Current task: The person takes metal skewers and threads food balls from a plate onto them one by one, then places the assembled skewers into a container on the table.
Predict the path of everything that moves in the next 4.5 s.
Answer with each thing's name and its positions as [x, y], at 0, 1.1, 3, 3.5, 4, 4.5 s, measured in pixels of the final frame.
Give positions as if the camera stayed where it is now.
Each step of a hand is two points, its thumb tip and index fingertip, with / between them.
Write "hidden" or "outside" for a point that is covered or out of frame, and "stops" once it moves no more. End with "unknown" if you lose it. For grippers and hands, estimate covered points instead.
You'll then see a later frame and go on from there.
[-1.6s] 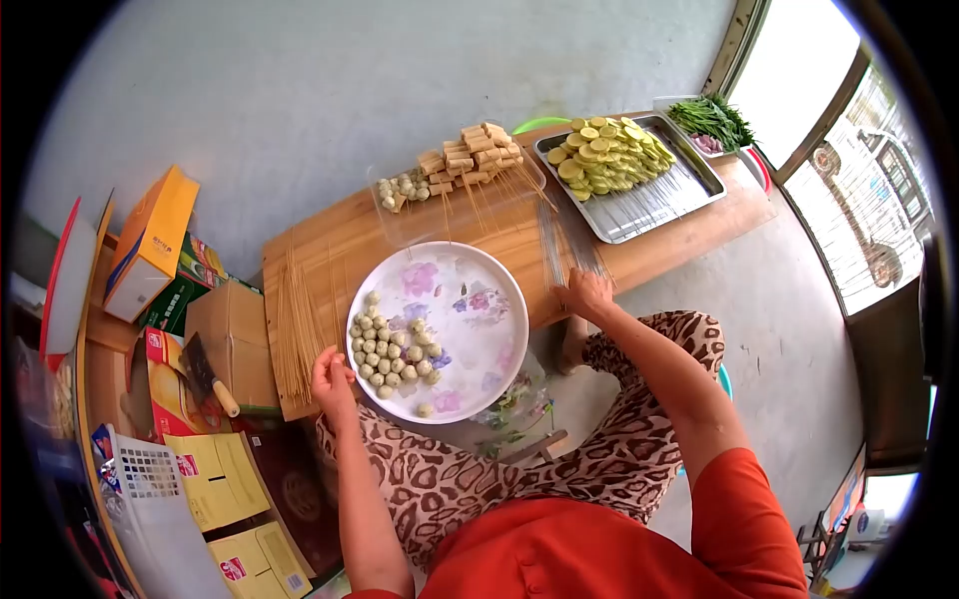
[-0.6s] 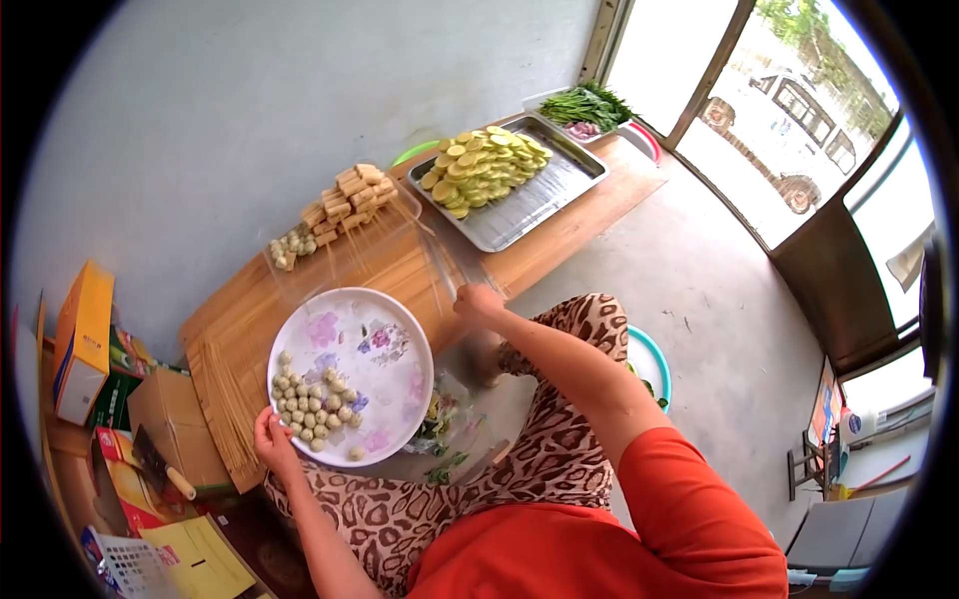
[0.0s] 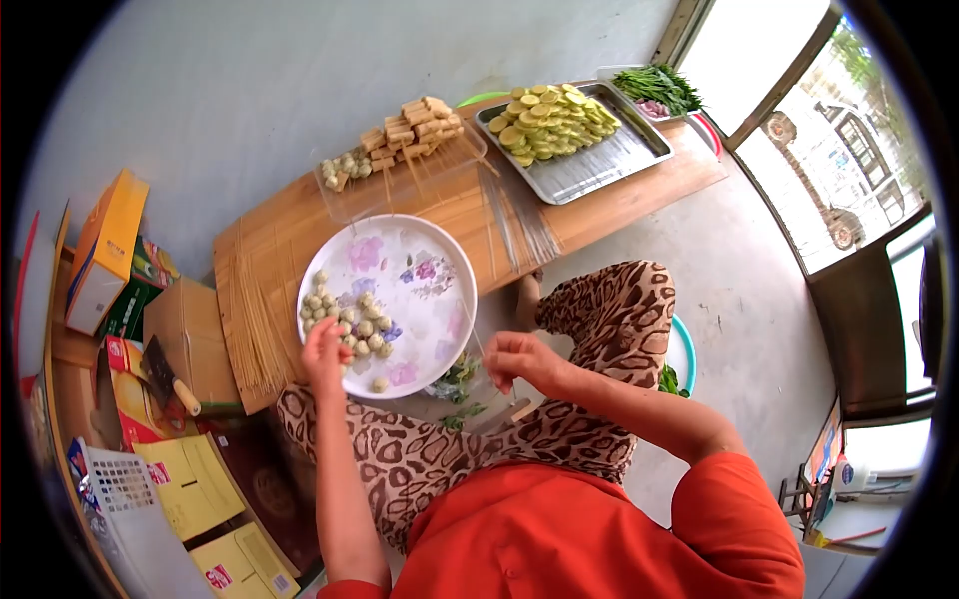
thin metal skewer: [493, 367] [443, 343] [431, 393] [431, 390] [428, 386] [427, 369]
pale green food ball: hidden hidden [349, 326] [351, 325] [358, 326] [389, 329]
left hand: [333, 329]/[333, 318] [392, 329]/[387, 314] [337, 328]/[348, 319] [339, 328]/[347, 318] [347, 329]/[352, 320] [373, 330]/[381, 323]
right hand: [488, 359]/[493, 367] [434, 338]/[428, 345] [413, 379]/[404, 385] [413, 378]/[404, 384] [411, 373]/[402, 380] [411, 356]/[403, 361]

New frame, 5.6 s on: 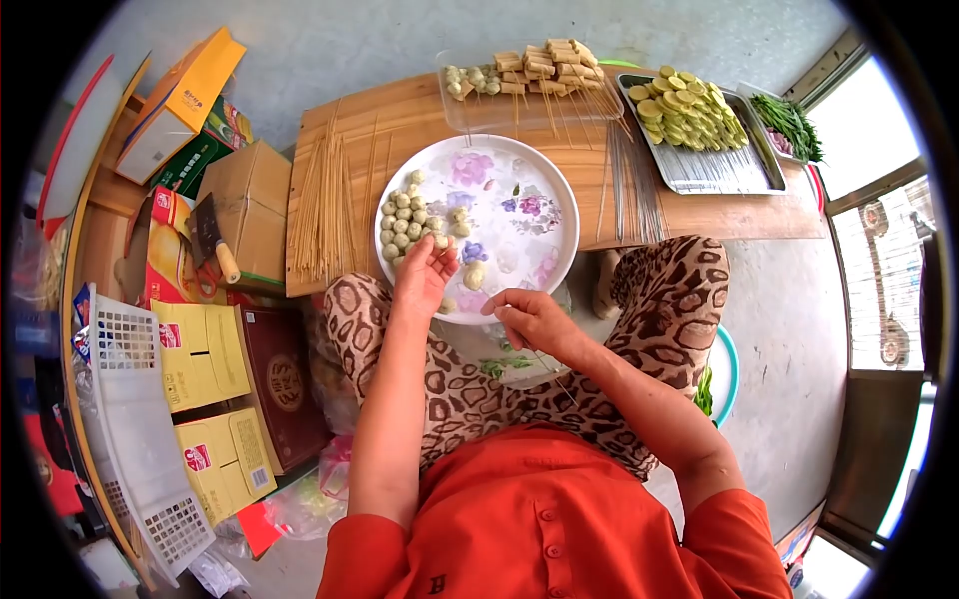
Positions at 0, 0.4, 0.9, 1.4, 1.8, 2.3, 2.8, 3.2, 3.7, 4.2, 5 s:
thin metal skewer: [514, 329] [513, 329] [514, 327] [514, 322] [512, 314] [519, 305] [520, 299] [509, 320] [509, 323] [510, 320] [517, 305]
pale green food ball: [474, 276] [473, 276] [475, 275] [479, 273] [471, 261] [497, 269] [504, 266] [489, 294] [488, 298] [490, 294] [497, 273]
pale green food ball: [441, 240] [443, 240] [447, 241] [460, 246] [461, 245] [487, 254] [495, 249] [475, 281] [474, 283] [476, 279] [488, 258]
pale green food ball: hidden hidden hidden hidden hidden hidden hidden [435, 237] [435, 237] [448, 240] [477, 240]
left hand: [429, 238]/[436, 239] [430, 237]/[441, 239] [436, 238]/[445, 240] [449, 241]/[457, 238] [451, 240]/[459, 236] [471, 248]/[480, 244] [476, 269]/[471, 252] [421, 232]/[430, 229] [423, 233]/[428, 230] [433, 235]/[441, 232] [455, 251]/[451, 249]
right hand: [501, 312]/[488, 315] [502, 312]/[488, 314] [502, 311]/[489, 314] [502, 306]/[491, 310] [501, 300]/[493, 304] [507, 289]/[498, 295] [512, 287]/[502, 294] [505, 314]/[495, 322] [503, 316]/[495, 325] [504, 312]/[496, 321] [507, 294]/[497, 301]

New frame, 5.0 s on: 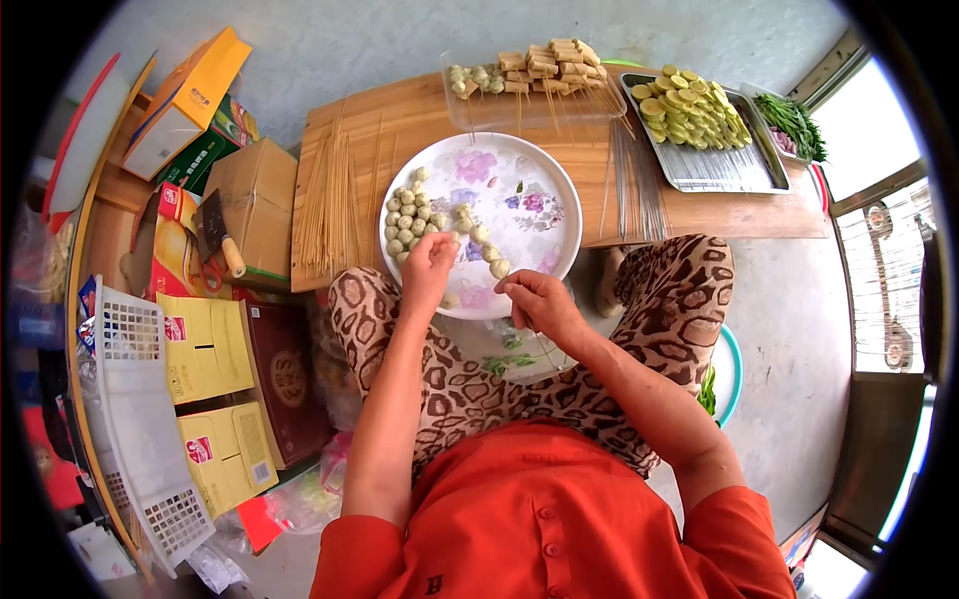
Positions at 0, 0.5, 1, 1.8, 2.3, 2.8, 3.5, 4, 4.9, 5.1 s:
thin metal skewer: [518, 299] [524, 297] [506, 316] [504, 319] [506, 314] [487, 309] [477, 320] [512, 257] [502, 202] [469, 138]
pale green food ball: [499, 268] [504, 266] [486, 294] [484, 297] [486, 291] [469, 286] [463, 296] [515, 230] [504, 158] [474, 102]
pale green food ball: [490, 253] [496, 250] [472, 281] [470, 283] [472, 277] [459, 271] [457, 279] [515, 210] [504, 136] [476, 85]
pale green food ball: [479, 235] [485, 232] [458, 264] [457, 266] [458, 259] [452, 255] [450, 260] [515, 186] [505, 113] [478, 66]
pale green food ball: hidden hidden [429, 240] [431, 239] [448, 244] [443, 242] [440, 246] [515, 166] [505, 93] [478, 51]
left hand: [458, 246]/[454, 244] [462, 264]/[459, 263] [415, 234]/[424, 234] [416, 234]/[424, 233] [432, 238]/[441, 233] [432, 240]/[450, 237] [431, 244]/[452, 245] [489, 276]/[498, 276] [508, 269]/[509, 264] [471, 201]/[473, 196]
right hand: [508, 289]/[499, 296] [513, 288]/[503, 295] [498, 312]/[491, 321] [498, 315]/[491, 323] [498, 310]/[491, 317] [482, 315]/[475, 310] [476, 333]/[473, 328] [520, 273]/[512, 271] [545, 235]/[533, 226] [550, 248]/[538, 247]

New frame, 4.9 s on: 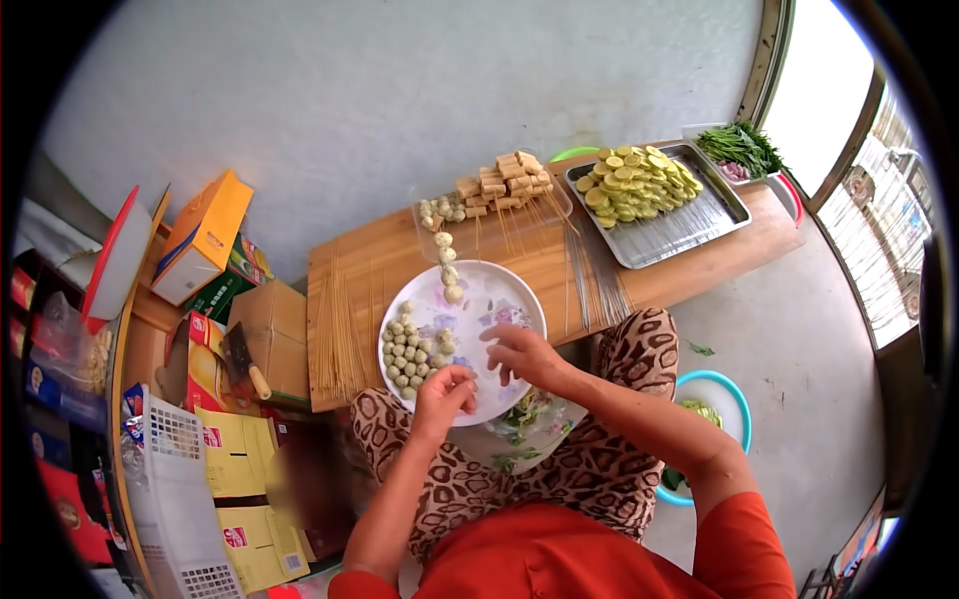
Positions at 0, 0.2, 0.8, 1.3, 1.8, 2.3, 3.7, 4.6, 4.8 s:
thin metal skewer: [457, 329] [425, 282] [426, 232] [433, 243] stops
pale green food ball: [453, 294] [424, 250] [430, 215] hidden hidden hidden hidden hidden hidden
pale green food ball: [450, 276] [423, 235] [429, 203] hidden hidden hidden hidden hidden hidden
pale green food ball: [447, 256] [421, 219] [428, 195] hidden hidden hidden hidden hidden hidden
pale green food ball: [444, 240] [419, 205] [426, 186] hidden hidden hidden hidden hidden hidden
thin metal skewer: hidden hidden hidden hidden hidden hidden [579, 301] [547, 412] [522, 437]
left hand: [470, 382]/[472, 377] [435, 332]/[437, 328] [431, 245]/[432, 244] [417, 265]/[417, 264] [372, 350]/[374, 343] [385, 346]/[387, 340] [388, 348]/[391, 343] [399, 350]/[401, 346] [425, 358]/[434, 353]
right hand: [493, 351]/[485, 344] [500, 360]/[493, 360] [510, 374]/[505, 370] [507, 378]/[504, 373] [560, 304]/[558, 314] [570, 311]/[577, 308] [576, 332]/[583, 332] [551, 394]/[549, 405] [517, 457]/[521, 463]

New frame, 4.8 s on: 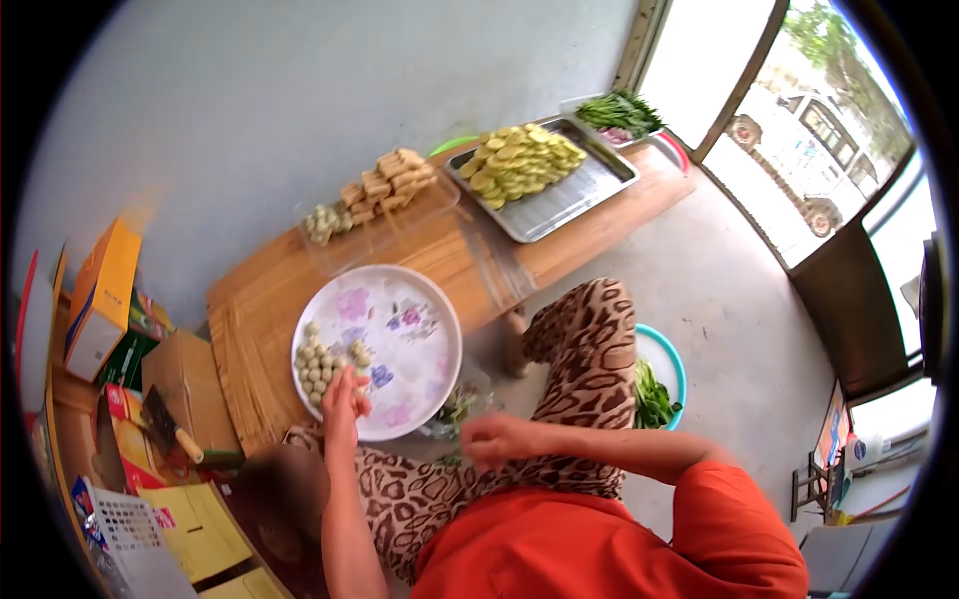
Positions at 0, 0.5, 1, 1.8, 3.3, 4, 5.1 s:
thin metal skewer: [468, 428] [441, 427] [449, 388] [454, 399] [428, 402] [360, 351] [372, 362]
pale green food ball: hidden hidden hidden hidden hidden [277, 336] [304, 313]
left hand: [345, 375]/[352, 369] [354, 382]/[363, 379] [357, 399]/[365, 396] [339, 387]/[344, 380] [337, 347]/[341, 335] [266, 334]/[272, 329] [290, 314]/[299, 309]
right hand: [469, 449]/[474, 454] [439, 443]/[440, 441] [438, 400]/[434, 404] [445, 393]/[436, 391] [422, 397]/[416, 396] [356, 347]/[352, 355] [366, 358]/[357, 362]

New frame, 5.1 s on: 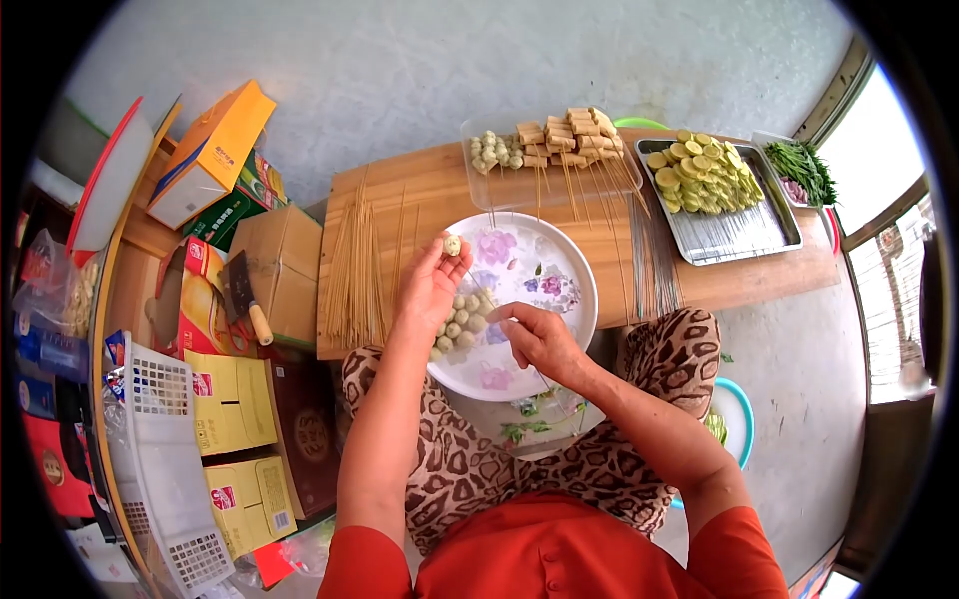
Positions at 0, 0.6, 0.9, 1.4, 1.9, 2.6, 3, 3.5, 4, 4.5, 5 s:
thin metal skewer: [512, 332] [514, 329] [515, 326] [526, 305] [550, 305] [545, 314] [539, 329] [520, 338] [519, 337] [520, 334] [524, 325]
pale green food ball: [451, 246] [458, 245] [467, 248] [509, 272] [538, 261] [529, 274] [517, 285] [495, 303] [493, 303] [495, 297] [501, 283]
pale green food ball: hidden hidden hidden hidden hidden hidden [480, 257] [453, 248] [455, 249] [468, 251] [493, 262]
left hand: [436, 241]/[446, 238] [443, 242]/[451, 236] [453, 244]/[461, 237] [494, 261]/[502, 250] [493, 303]/[493, 293] [497, 309]/[503, 309] [477, 261]/[478, 250] [441, 246]/[448, 241] [444, 247]/[452, 241] [456, 250]/[462, 246] [480, 259]/[486, 252]
right hand: [509, 326]/[494, 324] [509, 323]/[496, 321] [512, 320]/[498, 318] [520, 296]/[509, 301] [544, 283]/[533, 291] [541, 299]/[525, 299] [533, 314]/[521, 318] [513, 329]/[505, 336] [511, 330]/[504, 336] [512, 326]/[504, 332] [516, 314]/[506, 320]

